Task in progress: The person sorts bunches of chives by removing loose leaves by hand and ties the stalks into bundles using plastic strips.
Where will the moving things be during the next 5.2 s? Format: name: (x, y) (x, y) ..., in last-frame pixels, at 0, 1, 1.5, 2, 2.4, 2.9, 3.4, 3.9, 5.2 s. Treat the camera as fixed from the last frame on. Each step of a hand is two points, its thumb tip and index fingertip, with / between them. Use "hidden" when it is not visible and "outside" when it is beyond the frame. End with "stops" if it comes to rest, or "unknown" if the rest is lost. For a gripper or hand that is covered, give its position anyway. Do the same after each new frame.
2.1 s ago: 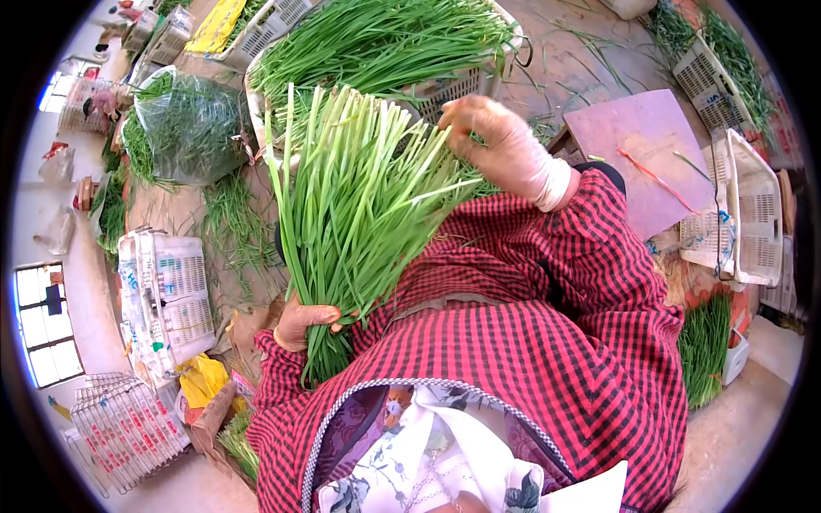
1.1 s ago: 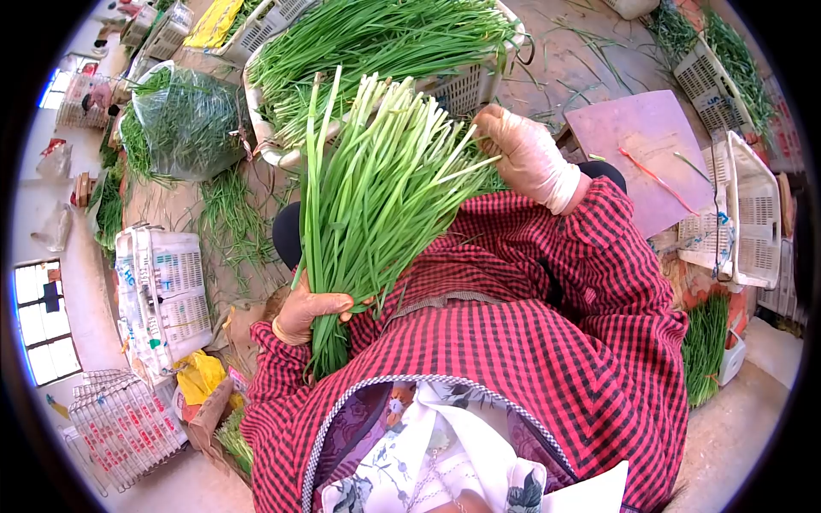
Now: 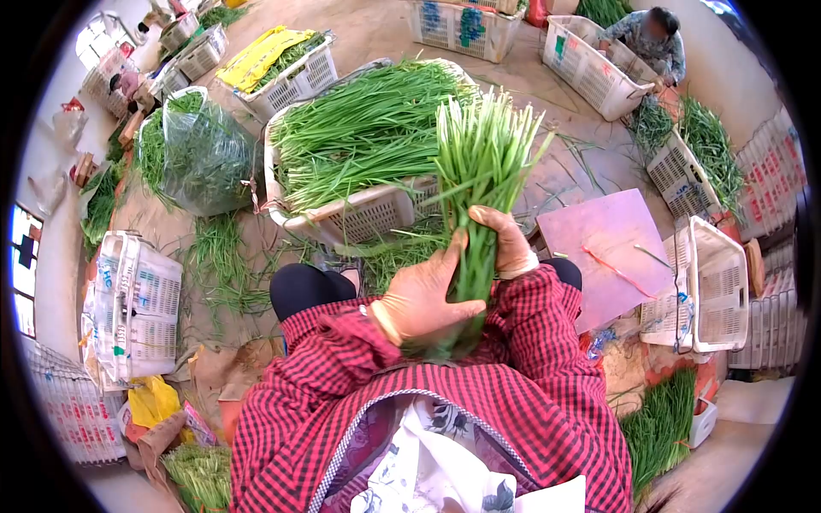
bunch of green chives: (480, 212) (392, 285) (360, 225) (346, 230) (437, 235) (519, 250) (596, 252) (565, 252) (377, 222)
left hand: (476, 302)/(459, 234) (387, 232)/(402, 198) (333, 129)/(336, 111) (318, 158)/(329, 117) (399, 120)/(419, 107) (465, 149)/(471, 137) (442, 167)/(449, 159) (550, 145)/(568, 164) (308, 127)/(316, 109)
right hand: (473, 213)/(464, 205) (412, 307)/(406, 251) (385, 257)/(375, 234) (443, 221)/(452, 153) (417, 238)/(422, 173) (562, 205)/(542, 172) (683, 246)/(673, 226) (598, 213)/(540, 197) (527, 244)/(525, 243)

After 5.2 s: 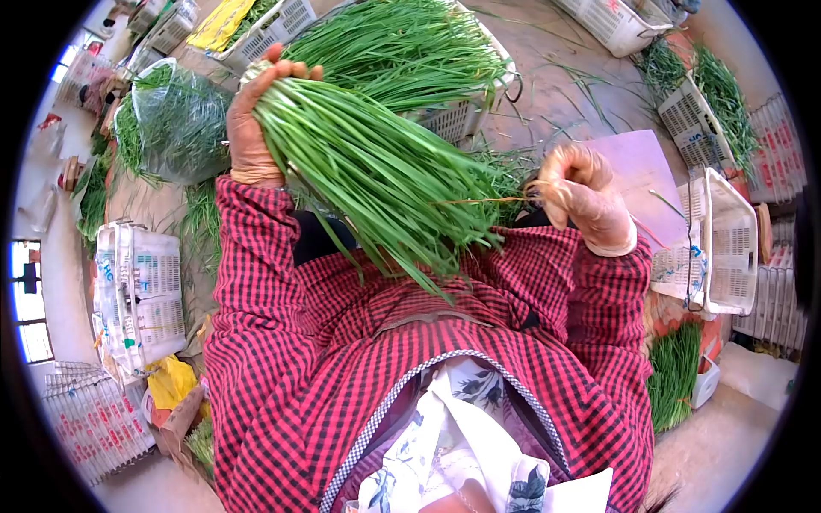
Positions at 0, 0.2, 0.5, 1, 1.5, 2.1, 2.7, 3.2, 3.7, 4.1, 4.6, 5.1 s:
bunch of green chives: (366, 167) (341, 162) (352, 159) (377, 167) (368, 176) (344, 168) (343, 175) (316, 175) (318, 177) (417, 162) (597, 199) (702, 309)
left hand: (272, 70)/(281, 49) (221, 91)/(229, 72) (268, 71)/(273, 48) (262, 65)/(276, 45) (247, 80)/(257, 57) (194, 134)/(202, 119) (199, 145)/(206, 126) (181, 153)/(184, 138) (183, 141)/(187, 125) (452, 91)/(425, 38) (476, 52)/(501, 52) (579, 149)/(577, 147)
right hand: (547, 188)/(544, 187) (530, 174)/(532, 158) (438, 131)/(445, 88) (450, 151)/(451, 133) (438, 160)/(437, 158) (513, 148)/(503, 142) (439, 154)/(428, 161) (476, 211)/(471, 204) (437, 242)/(435, 240) (390, 219)/(411, 75) (701, 190)/(689, 158) (767, 313)/(766, 276)

